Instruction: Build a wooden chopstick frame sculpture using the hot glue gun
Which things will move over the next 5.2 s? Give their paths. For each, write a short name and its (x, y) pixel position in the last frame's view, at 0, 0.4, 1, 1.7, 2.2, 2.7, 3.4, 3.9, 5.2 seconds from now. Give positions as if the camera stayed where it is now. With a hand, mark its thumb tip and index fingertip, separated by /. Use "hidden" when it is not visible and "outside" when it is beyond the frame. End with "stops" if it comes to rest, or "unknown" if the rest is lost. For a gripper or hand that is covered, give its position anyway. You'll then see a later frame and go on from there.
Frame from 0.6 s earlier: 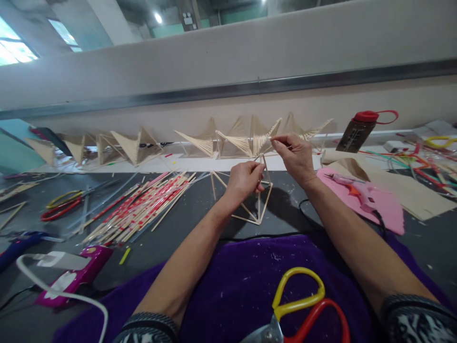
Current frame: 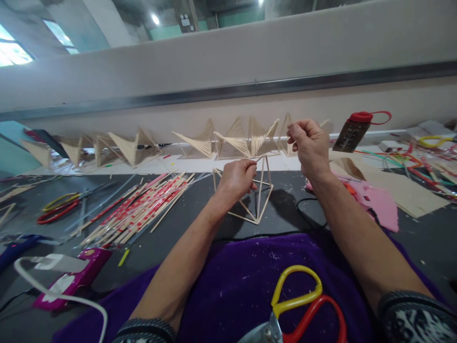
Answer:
open wooden chopstick frame: (253, 194) (253, 194) (253, 194) (253, 194) (253, 194) (254, 188) (234, 187) (232, 187) (239, 190)
left hand: (254, 168)/(260, 169) (248, 158)/(252, 156) (232, 154)/(235, 151) (287, 150)/(291, 143) (252, 162)/(254, 156) (237, 210)/(243, 207) (229, 216)/(231, 218) (225, 215)/(225, 219) (213, 211)/(222, 206)
right hand: (293, 121)/(292, 129) (308, 121)/(308, 135) (283, 146)/(282, 152) (285, 137)/(287, 147) (342, 126)/(339, 124) (326, 127)/(325, 130) (297, 145)/(298, 143) (273, 178)/(276, 180) (260, 183)/(266, 187)

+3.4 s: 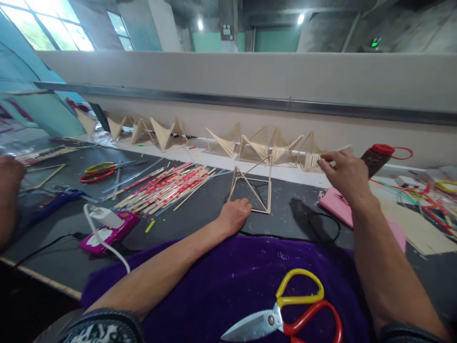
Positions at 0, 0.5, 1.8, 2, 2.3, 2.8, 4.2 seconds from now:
open wooden chopstick frame: (253, 186) (255, 184) (257, 190) (256, 193) (254, 191) (260, 191) (265, 188)
left hand: (245, 210)/(245, 213) (245, 208)/(244, 211) (231, 203)/(238, 201) (231, 207)/(241, 203) (231, 208)/(239, 208) (235, 209)/(239, 212) (238, 182)/(240, 183)
right hand: (321, 161)/(321, 159) (291, 186)/(292, 189) (277, 188)/(281, 193) (268, 195)/(275, 200) (256, 215)/(261, 218) (262, 216)/(262, 219) (265, 212)/(268, 215)

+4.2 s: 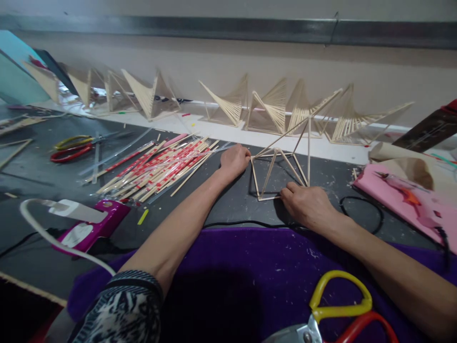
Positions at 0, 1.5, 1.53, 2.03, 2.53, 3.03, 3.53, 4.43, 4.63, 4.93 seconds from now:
open wooden chopstick frame: (283, 166) (356, 134) (356, 134) (356, 134) (302, 167) (290, 167) (286, 165) (290, 162) stops
left hand: (248, 157)/(249, 158) (356, 184)/(355, 156) (360, 182)/(356, 154) (257, 183)/(252, 187) (251, 189)/(259, 188) (257, 193)/(259, 193) (264, 194)/(262, 195) stops
right hand: (285, 196)/(288, 199) (366, 193)/(347, 186) (373, 191)/(351, 186) (363, 154)/(364, 158) (360, 154)/(357, 158) (324, 184)/(325, 189) (284, 199)/(281, 199) (276, 195)/(273, 190) (277, 194)/(276, 195) (277, 198)/(277, 197)

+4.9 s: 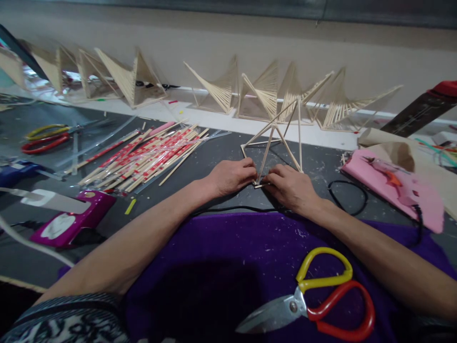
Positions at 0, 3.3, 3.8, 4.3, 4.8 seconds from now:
open wooden chopstick frame: (276, 146) (289, 150) (284, 151) (279, 150) (279, 148)
pink hot glue gun: (395, 177) (415, 166) (383, 188) (324, 197) (317, 194)
left hand: (254, 179)/(253, 180) (266, 184)/(264, 185) stops
right hand: (267, 184)/(267, 184) (415, 179)/(422, 176) (390, 213)/(365, 203) (328, 215)/(315, 219) (318, 212)/(312, 219)

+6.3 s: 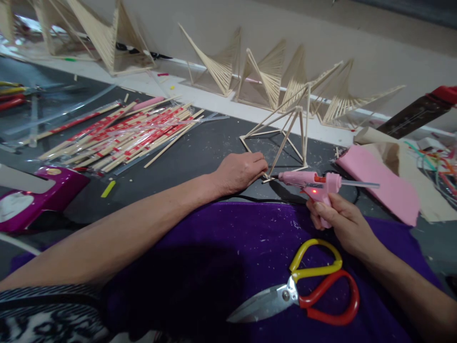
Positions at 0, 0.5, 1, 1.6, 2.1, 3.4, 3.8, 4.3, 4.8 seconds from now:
pink hot glue gun: (314, 186) (315, 186) (313, 186) (315, 187) (314, 187) (317, 188) (324, 189) (370, 169) (413, 155)
right hand: (316, 204)/(317, 218) (315, 204)/(317, 220) (314, 205)/(313, 217) (315, 205)/(312, 214) (315, 205)/(310, 211) (315, 207)/(310, 213) (322, 207)/(311, 213) (372, 190)/(343, 189) (409, 190)/(395, 165)

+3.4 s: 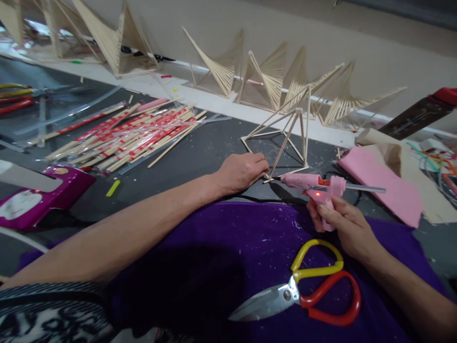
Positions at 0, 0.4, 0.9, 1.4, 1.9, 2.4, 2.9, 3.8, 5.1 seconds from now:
pink hot glue gun: (318, 189) (325, 190) (375, 169) (423, 156) (390, 166) (381, 170) stops
right hand: (316, 208)/(311, 214) (324, 208)/(312, 213) (373, 191)/(344, 189) (410, 191)/(396, 166) (391, 174)/(400, 180) (281, 181)/(274, 177) (278, 178)/(275, 178) stops

